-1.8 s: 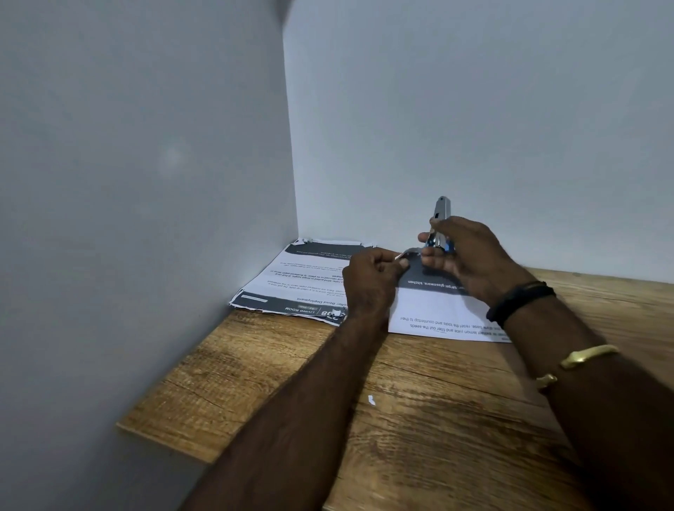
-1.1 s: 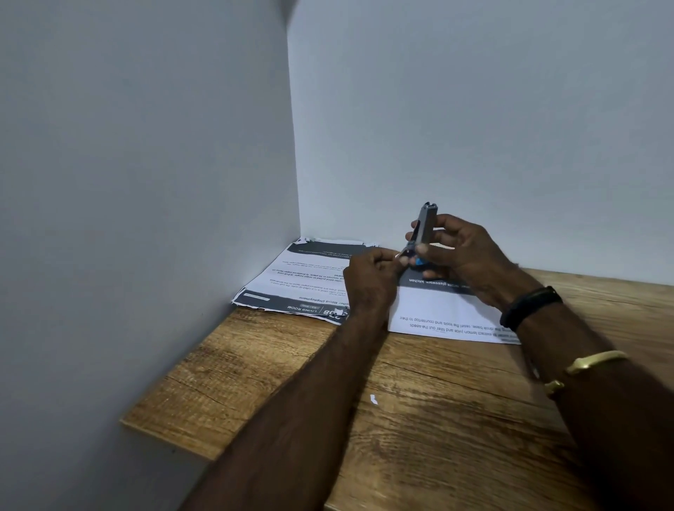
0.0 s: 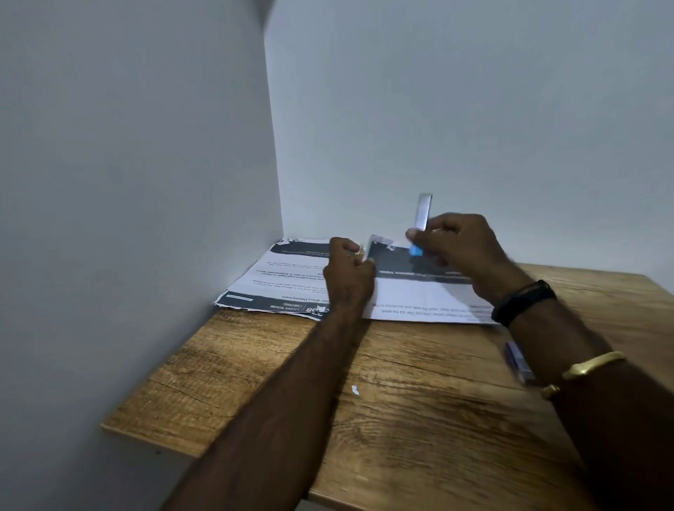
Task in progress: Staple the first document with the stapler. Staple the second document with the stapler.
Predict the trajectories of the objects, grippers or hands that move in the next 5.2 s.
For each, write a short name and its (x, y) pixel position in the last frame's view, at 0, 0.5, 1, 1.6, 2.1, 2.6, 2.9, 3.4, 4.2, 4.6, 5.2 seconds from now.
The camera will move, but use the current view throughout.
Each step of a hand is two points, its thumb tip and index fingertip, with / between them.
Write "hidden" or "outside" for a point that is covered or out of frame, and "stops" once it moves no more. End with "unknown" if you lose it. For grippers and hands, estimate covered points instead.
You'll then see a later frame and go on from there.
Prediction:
silver stapler with blue tips: (420, 223) (442, 333) (447, 338) (447, 338) (447, 338) (447, 338) (447, 338) (447, 338) (447, 338) (447, 338) (456, 336)
white document with dark bands: (430, 287) (426, 272) (446, 257) (478, 267) (476, 266) (477, 272) stops
white document with dark bands: (285, 277) (285, 277) (285, 277) (285, 277) (285, 277) (285, 277) (285, 277) (307, 267) (331, 241) (382, 267) (388, 287)
left hand: (370, 263)/(358, 251) (376, 268)/(369, 240) (389, 266)/(380, 243) (415, 269)/(417, 257) (420, 273)/(419, 268) (415, 239)/(413, 244) (321, 261)/(319, 258) (302, 274)/(294, 265) (271, 220)/(322, 257) (337, 257)/(334, 257) (334, 254)/(337, 263)
right hand: (408, 231)/(418, 237) (430, 344)/(463, 326) (501, 251)/(506, 259) (523, 275)/(525, 271) (513, 279)/(519, 277) (440, 243)/(429, 247) (364, 266)/(371, 264) (333, 266)/(349, 259) (391, 231)/(391, 232) (451, 258)/(448, 264) (440, 339)/(459, 334)

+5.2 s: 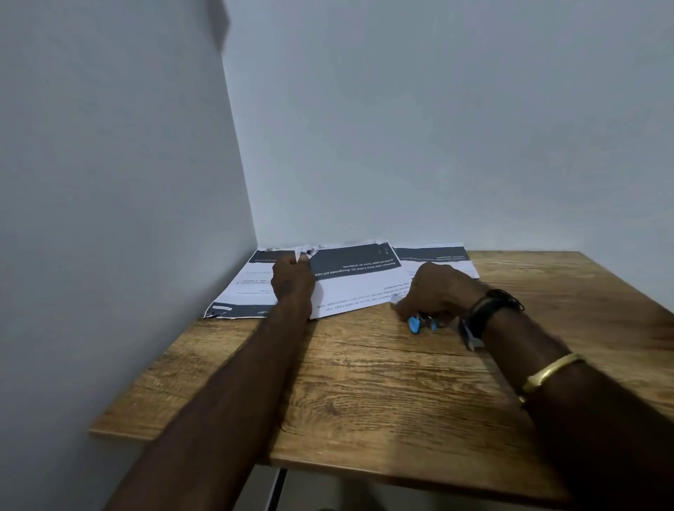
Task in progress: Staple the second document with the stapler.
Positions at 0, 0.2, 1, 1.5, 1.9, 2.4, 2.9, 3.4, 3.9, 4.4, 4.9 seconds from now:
silver stapler with blue tips: (415, 317) (416, 284) (375, 231) (366, 242) (370, 242) (378, 234) (405, 300) (408, 322) (411, 328) stops
white document with dark bands: (353, 279) (362, 283) (395, 304) (398, 309) (399, 312) (398, 306) (370, 260) (376, 255) (401, 254) (418, 258) (420, 262)
left hand: (302, 254)/(305, 262) (318, 256)/(317, 260) (353, 262)/(351, 266) (357, 257)/(345, 258) (358, 262)/(351, 255) (350, 267)/(362, 266) (338, 265)/(325, 239) (340, 265)/(325, 243) (358, 271)/(352, 246) (372, 262)/(378, 251) (391, 263)/(387, 265)
right hand: (399, 320)/(416, 314) (412, 282)/(416, 286) (364, 244)/(368, 229) (359, 258)/(361, 243) (361, 257)/(365, 246) (364, 244)/(372, 234) (397, 307)/(417, 302) (384, 323)/(416, 306) (454, 258)/(448, 257) (468, 255)/(468, 256) (462, 261)/(469, 258)

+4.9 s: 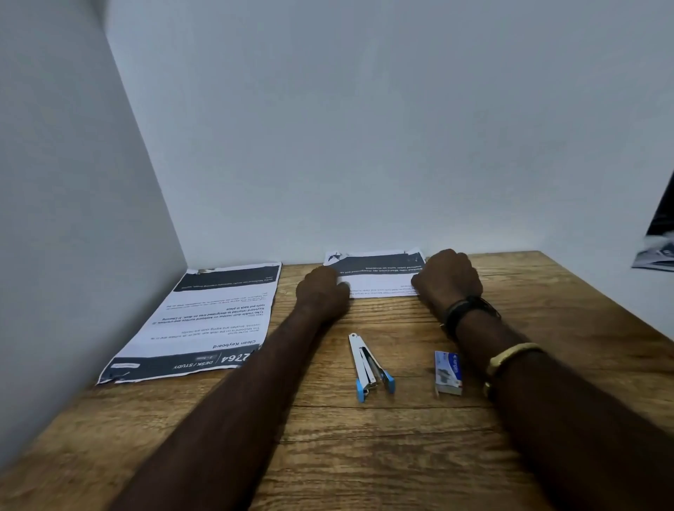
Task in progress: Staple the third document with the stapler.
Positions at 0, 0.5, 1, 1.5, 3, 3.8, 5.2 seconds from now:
silver stapler with blue tips: (369, 367) (369, 367) (369, 367) (369, 367) (369, 367) (367, 288) (340, 259)
white document with dark bands: (377, 274) (394, 278) stops
white document with dark bands: (204, 320) (204, 320) (217, 316) (241, 313) (340, 301) (354, 319) (361, 330)
left hand: (343, 282)/(340, 283) (267, 274)/(262, 287) (179, 316)/(174, 306) (161, 313)/(169, 290) (307, 297)/(298, 297) (313, 296)/(312, 294) (325, 292)/(319, 286)
right hand: (421, 275)/(429, 269) (300, 277)/(298, 279) (266, 300)/(275, 291) (273, 291)/(278, 264) (330, 366)/(373, 351) (363, 288)/(362, 291) (331, 288)/(334, 265)

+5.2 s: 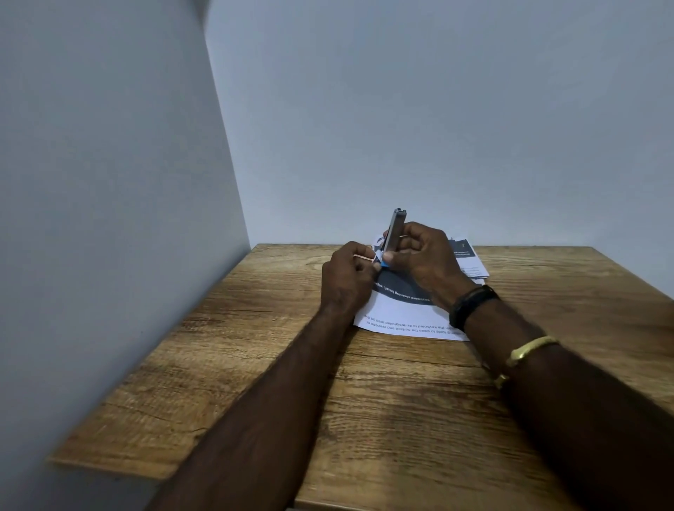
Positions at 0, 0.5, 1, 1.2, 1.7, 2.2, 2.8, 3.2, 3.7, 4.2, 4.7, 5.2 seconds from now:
silver stapler with blue tips: (393, 237) (396, 239) (400, 267) (403, 314) (413, 331) (413, 331) (413, 331) (413, 331) (413, 331) (413, 331) (419, 338) (405, 331)
white document with dark bands: (409, 301) (410, 303) (411, 303) (393, 287) (396, 273) (404, 269) (424, 245) (428, 255) (429, 255) (424, 260) stops
small blue and white staple box: (500, 360) (500, 360) (500, 360) (500, 360) (500, 360) (500, 360) (500, 360) (500, 360) (500, 360) (500, 360) (512, 370) hidden
left hand: (378, 265)/(374, 258) (372, 271)/(373, 256) (354, 268)/(365, 261) (352, 271)/(362, 256) (352, 275)/(350, 246) (355, 281)/(352, 248) (375, 254)/(371, 234) (387, 255)/(385, 244) (396, 247)/(389, 241) (430, 290)/(408, 289) (426, 321)/(408, 316) (409, 311)/(391, 297)
right hand: (384, 261)/(388, 241) (386, 259)/(390, 244) (387, 281)/(409, 283) (391, 336)/(413, 322) (386, 316)/(428, 315) (451, 270)/(458, 265) (493, 241)/(480, 232) (487, 244)/(477, 241) (473, 250)/(461, 246) (446, 292)/(460, 280) (479, 378)/(486, 346) (435, 328)/(426, 298)

